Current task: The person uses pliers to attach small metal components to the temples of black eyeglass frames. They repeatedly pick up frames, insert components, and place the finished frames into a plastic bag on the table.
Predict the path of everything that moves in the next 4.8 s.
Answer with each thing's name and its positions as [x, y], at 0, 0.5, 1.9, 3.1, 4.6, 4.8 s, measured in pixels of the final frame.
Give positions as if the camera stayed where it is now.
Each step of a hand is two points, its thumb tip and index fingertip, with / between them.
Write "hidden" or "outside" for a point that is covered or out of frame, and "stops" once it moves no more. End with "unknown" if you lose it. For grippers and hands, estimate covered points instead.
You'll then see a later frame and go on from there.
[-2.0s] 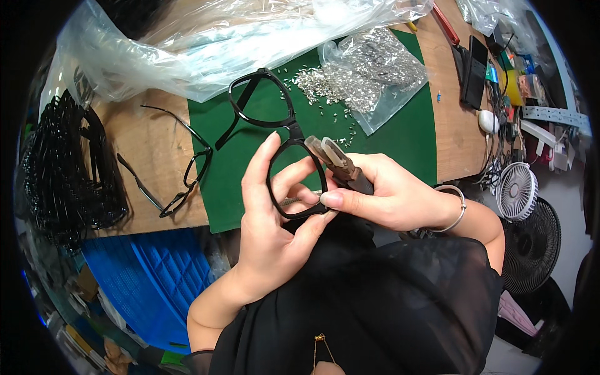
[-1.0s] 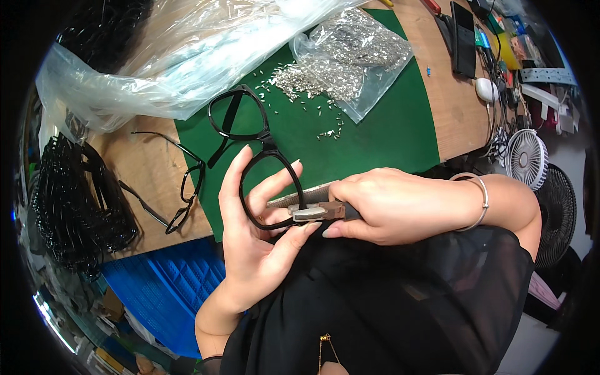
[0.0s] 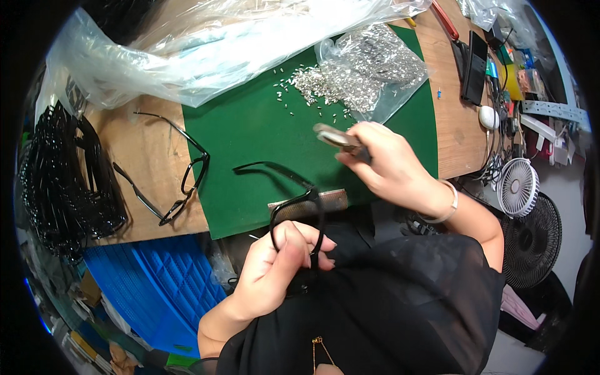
metal pliers with dark handles: [351, 144] [347, 166] [339, 194] [228, 27] [297, 22] [304, 51]
black eyeglass frame: [307, 208] [312, 205] [219, 184] [180, 187] stops
large clear plastic bag of eyeglass frames: [211, 39] [211, 39] [211, 39] hidden outside [195, 30]
left hand: [308, 252]/[309, 241] [329, 237]/[309, 197] [228, 203]/[223, 179] unknown
right hand: [344, 161]/[350, 151] [317, 191]/[320, 185] [334, 205]/[341, 189] [208, 56]/[227, 53] [267, 7]/[263, 16] [286, 39]/[285, 49]

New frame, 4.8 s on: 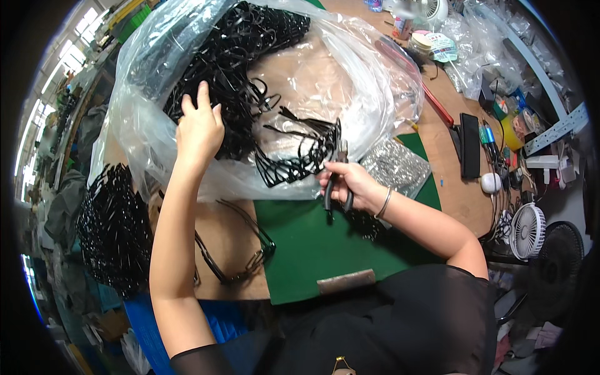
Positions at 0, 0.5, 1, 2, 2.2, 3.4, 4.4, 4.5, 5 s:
metal pliers with dark handles: [339, 173] [376, 261] [366, 259] [401, 261] [399, 252] [387, 272] [374, 263] [376, 260] [382, 281]
black eyeglass frame: hidden hidden [315, 259] [347, 239] [349, 240] [339, 253] [350, 278] [349, 279] [338, 298]
small bunch of black eyeglass frames: [298, 156] [299, 157] [314, 176] stops
left hand: [218, 105]/[202, 82] [325, 138]/[316, 137] [316, 303]/[293, 260] [377, 279]/[338, 245] [380, 278]/[342, 245] [359, 307]/[328, 254] [361, 297]/[348, 273] [363, 297]/[349, 273] [350, 320]/[343, 292]
right hand: [327, 165]/[327, 172] [368, 272]/[366, 265] [378, 258]/[370, 237] [378, 274]/[381, 268] [378, 270]/[380, 264] [385, 288]/[390, 273] [355, 273]/[359, 269] [354, 272]/[358, 268] [364, 298]/[366, 286]

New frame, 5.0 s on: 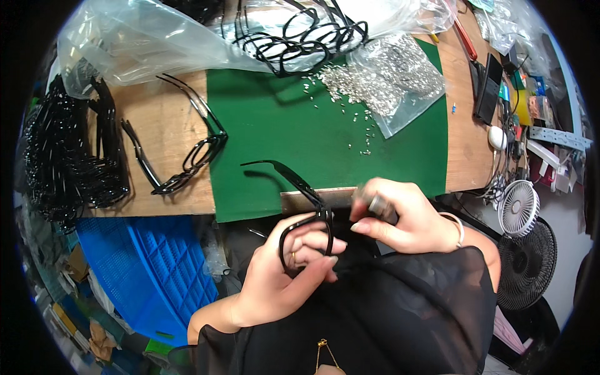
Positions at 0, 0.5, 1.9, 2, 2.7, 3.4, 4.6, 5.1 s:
metal pliers with dark handles: [382, 208] [350, 229] [364, 143] [367, 142] [394, 183] [387, 181] [368, 150] [367, 159]
black eyeglass frame: [314, 225] [317, 254] hidden hidden [200, 158] stops
black eyeglass frame: hidden hidden [347, 52] [361, 76] [334, 128] [337, 125] [317, 181] [327, 216]
left hand: [327, 262]/[321, 215] [324, 269]/[325, 242] outside outside [359, 209]/[320, 133] [358, 215]/[312, 128] [334, 244]/[300, 168] [330, 260]/[331, 245]
right hand: [353, 231]/[356, 212] [348, 232]/[355, 214] [365, 161]/[367, 147] [361, 154]/[366, 145] [364, 201]/[369, 187] [362, 209]/[354, 192] [368, 161]/[372, 149] [369, 169]/[371, 158]

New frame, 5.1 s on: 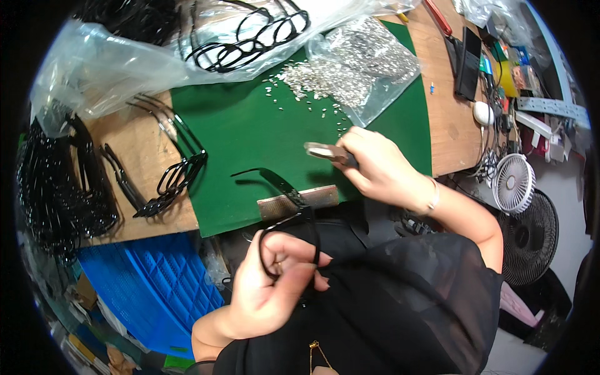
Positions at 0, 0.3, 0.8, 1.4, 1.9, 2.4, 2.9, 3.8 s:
metal pliers with dark handles: [340, 156] [361, 181] [365, 183] [333, 225] [337, 196] [345, 171] [347, 122] [391, 172]
black eyeglass frame: [298, 223] [311, 204] [299, 214] [302, 254] [198, 169] hidden hidden [184, 174]
black eyeglass frame: hidden hidden hidden hidden hidden [239, 38] outside [305, 130]
left hand: [306, 267]/[306, 253] [322, 240]/[305, 198] [316, 257]/[301, 208] [308, 267]/[310, 238] [218, 191]/[210, 170] [246, 43]/[245, 32] [49, 127]/[148, 8] [348, 202]/[295, 143]
right hand: [344, 165]/[345, 154] [319, 194]/[326, 188] [328, 215]/[334, 197] [330, 227]/[334, 210] [327, 218]/[334, 195] [343, 181]/[347, 170] [345, 132]/[353, 126] [353, 195]/[356, 180]

